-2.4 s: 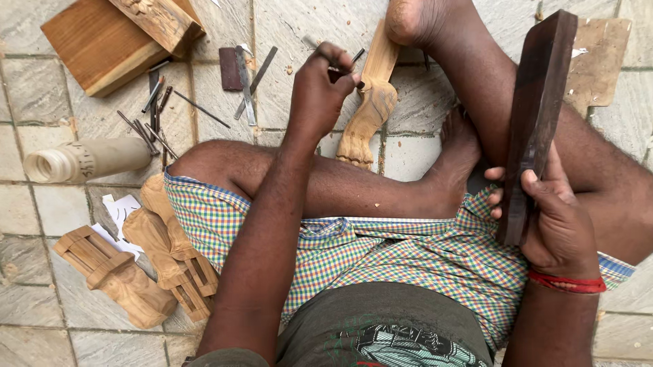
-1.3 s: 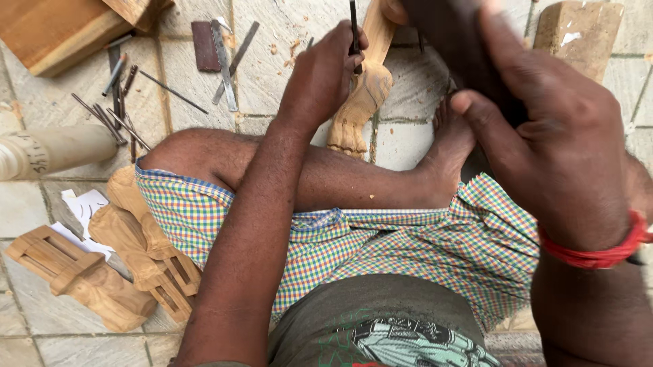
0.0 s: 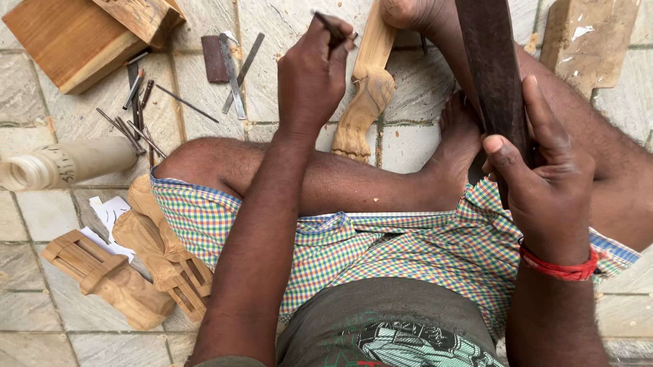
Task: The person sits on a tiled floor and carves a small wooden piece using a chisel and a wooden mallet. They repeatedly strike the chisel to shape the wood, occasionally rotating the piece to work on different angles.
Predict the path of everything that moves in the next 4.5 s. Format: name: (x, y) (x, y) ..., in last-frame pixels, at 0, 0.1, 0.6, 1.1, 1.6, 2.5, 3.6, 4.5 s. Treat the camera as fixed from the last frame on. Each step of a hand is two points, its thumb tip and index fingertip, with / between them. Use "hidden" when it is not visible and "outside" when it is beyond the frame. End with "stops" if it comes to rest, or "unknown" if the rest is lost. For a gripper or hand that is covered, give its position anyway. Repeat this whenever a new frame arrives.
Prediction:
dark wooden mallet: (495, 82) (493, 79) (493, 88) (517, 90) (479, 89) (391, 60) (383, 46) (626, 33)
dark steel chisel with flared tip: (332, 29) (340, 51) (334, 54) (349, 39) (345, 45) hidden hidden (253, 39)
left hand: (345, 45)/(346, 37) (355, 64)/(356, 56) (347, 57)/(344, 56) (360, 59)/(355, 46) (359, 60)/(357, 45) (362, 65)/(352, 42) (359, 62)/(344, 42) (272, 54)/(271, 51)
right hand: (489, 143)/(527, 85) (489, 142)/(526, 86) (489, 154)/(526, 102) (499, 151)/(544, 104) (473, 150)/(520, 90) (434, 141)/(444, 79) (435, 130)/(443, 71) (618, 94)/(607, 92)

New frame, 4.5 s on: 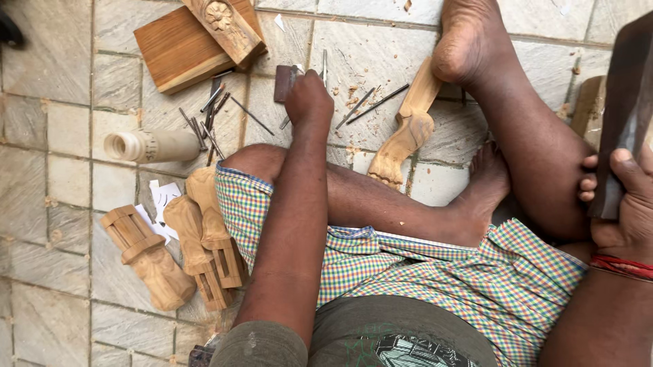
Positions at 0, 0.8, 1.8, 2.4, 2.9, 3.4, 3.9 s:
dark wooden mallet: (624, 112) (605, 111) (572, 110) (524, 85) (597, 89) (559, 66) (590, 82)
dark steel chisel with flared tip: (324, 71) (317, 92) stops
long black steel chisel: (377, 104) (377, 95) (415, 88) stops
left hand: (327, 91)/(326, 88) (361, 110)/(362, 107) (414, 89)/(418, 81) (418, 94)/(419, 89) (417, 96)/(417, 93) (417, 98)/(414, 93) (413, 99)/(410, 89)
right hand: (619, 160)/(611, 158) (602, 150)/(596, 131) (552, 148)/(583, 102) (525, 113)/(531, 64) (542, 69)/(555, 77) (551, 80)/(575, 88) (526, 58)/(535, 66)

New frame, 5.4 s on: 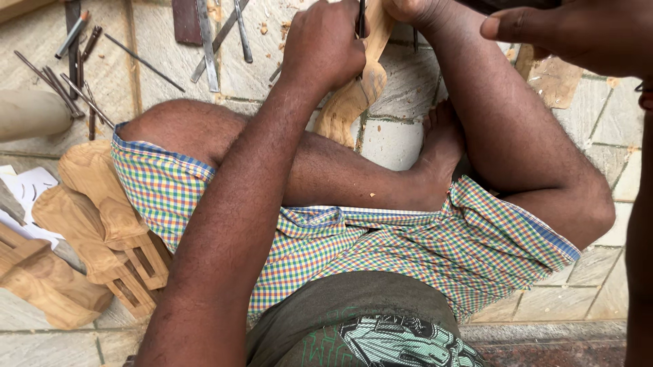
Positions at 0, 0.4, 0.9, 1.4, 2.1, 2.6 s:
dark wooden mallet: (505, 5) (501, 5) (497, 6) (492, 6) (482, 6) hidden
left hand: (349, 41)/(353, 28) (347, 41)/(353, 32) (348, 39)/(353, 33) (353, 48)/(350, 37) (350, 52)/(346, 39) (351, 53)/(344, 39)
right hand: (489, 27)/(517, 31) (486, 26)/(512, 26) (484, 32)/(507, 29) (485, 29)/(505, 24) (482, 30)/(498, 21) (474, 36)/(485, 25)

